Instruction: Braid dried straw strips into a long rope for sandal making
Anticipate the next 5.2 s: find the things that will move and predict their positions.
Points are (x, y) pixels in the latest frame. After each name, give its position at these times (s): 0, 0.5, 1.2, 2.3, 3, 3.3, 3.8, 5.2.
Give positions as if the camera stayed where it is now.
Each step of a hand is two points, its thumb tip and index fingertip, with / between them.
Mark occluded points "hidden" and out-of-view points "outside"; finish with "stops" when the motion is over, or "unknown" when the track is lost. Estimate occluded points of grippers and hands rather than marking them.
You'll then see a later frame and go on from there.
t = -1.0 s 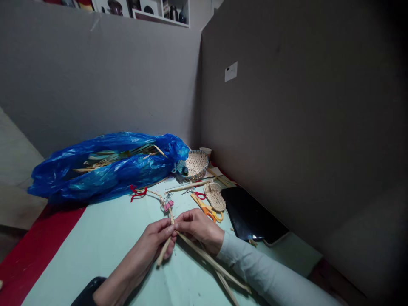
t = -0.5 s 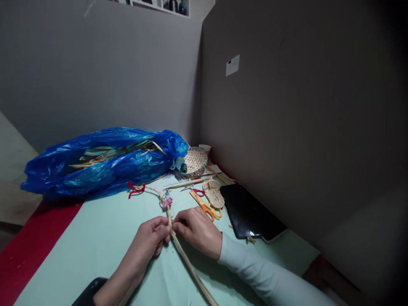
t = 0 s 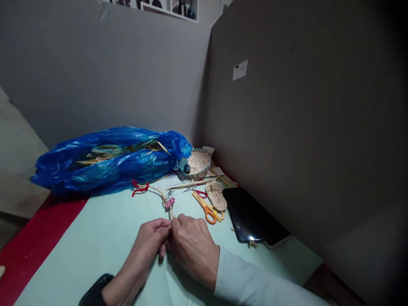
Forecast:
braided straw rope: (171, 221) (170, 230) (172, 226) (174, 221) (172, 226) (172, 226) (172, 226) (171, 222)
dried straw strip: (193, 184) (193, 184) (193, 184) (193, 184) (193, 184) (193, 184) (183, 185) (190, 252)
left hand: (176, 227)/(175, 231) (177, 226)/(174, 227) (169, 228)/(168, 240) (182, 223)/(179, 234) (177, 230)/(172, 237) (177, 228)/(168, 239) stops
right hand: (174, 235)/(174, 232) (180, 222)/(178, 219) (175, 227)/(176, 233) (180, 227)/(173, 231) (179, 231)/(181, 234) (181, 235)/(181, 235) (186, 184)/(184, 187) (174, 229)/(174, 230)

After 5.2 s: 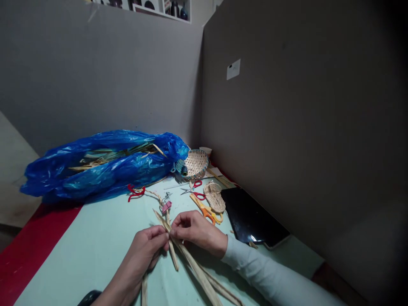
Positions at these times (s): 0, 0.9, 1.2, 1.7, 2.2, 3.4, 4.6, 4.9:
dried straw strip: (188, 258) (184, 259) (190, 265) (188, 265) (192, 268) (213, 125) (211, 251) (186, 260)
left hand: (173, 231)/(166, 246) (176, 231)/(164, 244) (175, 231)/(164, 245) (179, 231)/(166, 243) (175, 236)/(173, 238) (174, 231)/(165, 242) (176, 232)/(169, 243) (175, 236)/(170, 241)
right hand: (171, 235)/(172, 235) (173, 235)/(172, 235) (178, 241)/(173, 236) (177, 237)/(173, 231) (175, 238)/(175, 230) (220, 135)/(215, 132) (182, 198)/(184, 205) (176, 239)/(176, 242)

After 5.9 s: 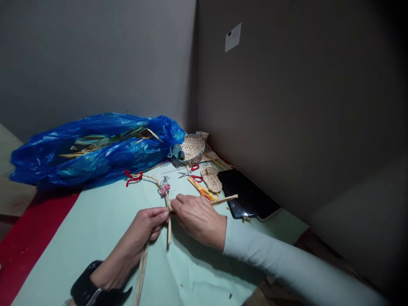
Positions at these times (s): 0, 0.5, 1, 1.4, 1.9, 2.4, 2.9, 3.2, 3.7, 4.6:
dried straw strip: (214, 202) (218, 223) (213, 242) (209, 251) hidden hidden hidden hidden hidden hidden
left hand: (174, 211)/(171, 218) (174, 209)/(171, 218) (174, 211)/(172, 220) (173, 212)/(171, 223) (172, 214)/(171, 221) (171, 212)/(168, 221) (171, 218)/(165, 229) (163, 216)/(166, 226) (165, 216)/(166, 228) (176, 212)/(174, 219)
right hand: (178, 214)/(177, 212) (174, 212)/(177, 213) (177, 214)/(178, 215) (176, 220)/(180, 220) (178, 247)/(170, 238) (177, 235)/(170, 232) (175, 227)/(171, 227) (168, 214)/(167, 226) (170, 217)/(165, 225) (173, 214)/(170, 223)

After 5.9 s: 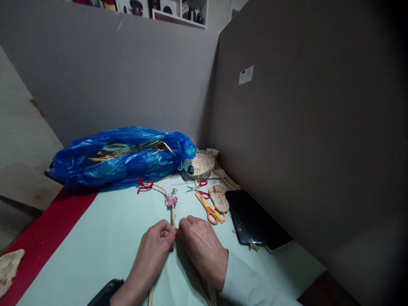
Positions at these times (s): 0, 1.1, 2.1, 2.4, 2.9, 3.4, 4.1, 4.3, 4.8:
left hand: (178, 230)/(174, 238) (180, 230)/(172, 231) (168, 235)/(171, 243) (177, 255)/(184, 247) (172, 266)/(184, 246) (185, 229)/(181, 239) (180, 231)/(173, 245) (179, 232)/(172, 248) (179, 232)/(179, 238)
right hand: (185, 230)/(182, 236) (173, 228)/(172, 238) (177, 232)/(177, 238) (177, 233)/(177, 237) (179, 229)/(181, 234) (175, 229)/(179, 236) (183, 235)/(183, 239) (181, 238)/(184, 244) (175, 240)/(174, 233)

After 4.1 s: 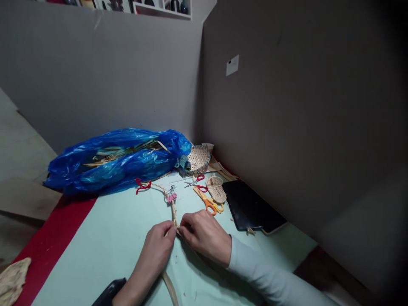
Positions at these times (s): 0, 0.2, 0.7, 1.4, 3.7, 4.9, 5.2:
braided straw rope: (175, 219) (173, 219) (169, 219) (173, 220) (172, 222) (176, 228) (177, 227)
left hand: (180, 225)/(174, 239) (179, 225)/(174, 241) (178, 225)/(179, 232) (175, 228)/(174, 228) (181, 229)/(183, 240) (178, 252)/(186, 252) (182, 276)/(192, 250)
right hand: (183, 228)/(184, 231) (181, 231)/(185, 236) (175, 233)/(174, 227) (176, 228)/(178, 240) (177, 246)/(175, 239) (180, 235)/(180, 251) (177, 235)/(177, 246)

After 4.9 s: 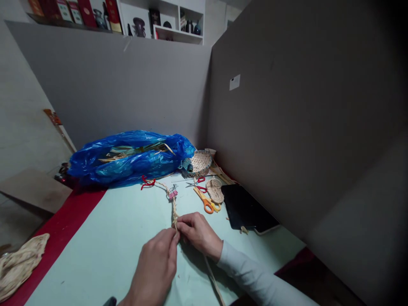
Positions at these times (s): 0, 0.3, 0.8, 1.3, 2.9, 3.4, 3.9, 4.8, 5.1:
left hand: (176, 238)/(183, 241) (177, 262)/(188, 243) (186, 220)/(183, 226) (183, 225)/(179, 236) (177, 232)/(178, 243) (181, 234)/(179, 245) (185, 224)/(180, 235) (184, 227)/(174, 244) (185, 227)/(175, 239)
right hand: (178, 225)/(178, 239) (176, 224)/(175, 233) (179, 223)/(177, 233) (185, 224)/(184, 233) (178, 225)/(177, 234) (179, 225)/(178, 234) (183, 232)/(180, 231) (183, 254)/(178, 246) (181, 241)/(183, 239)

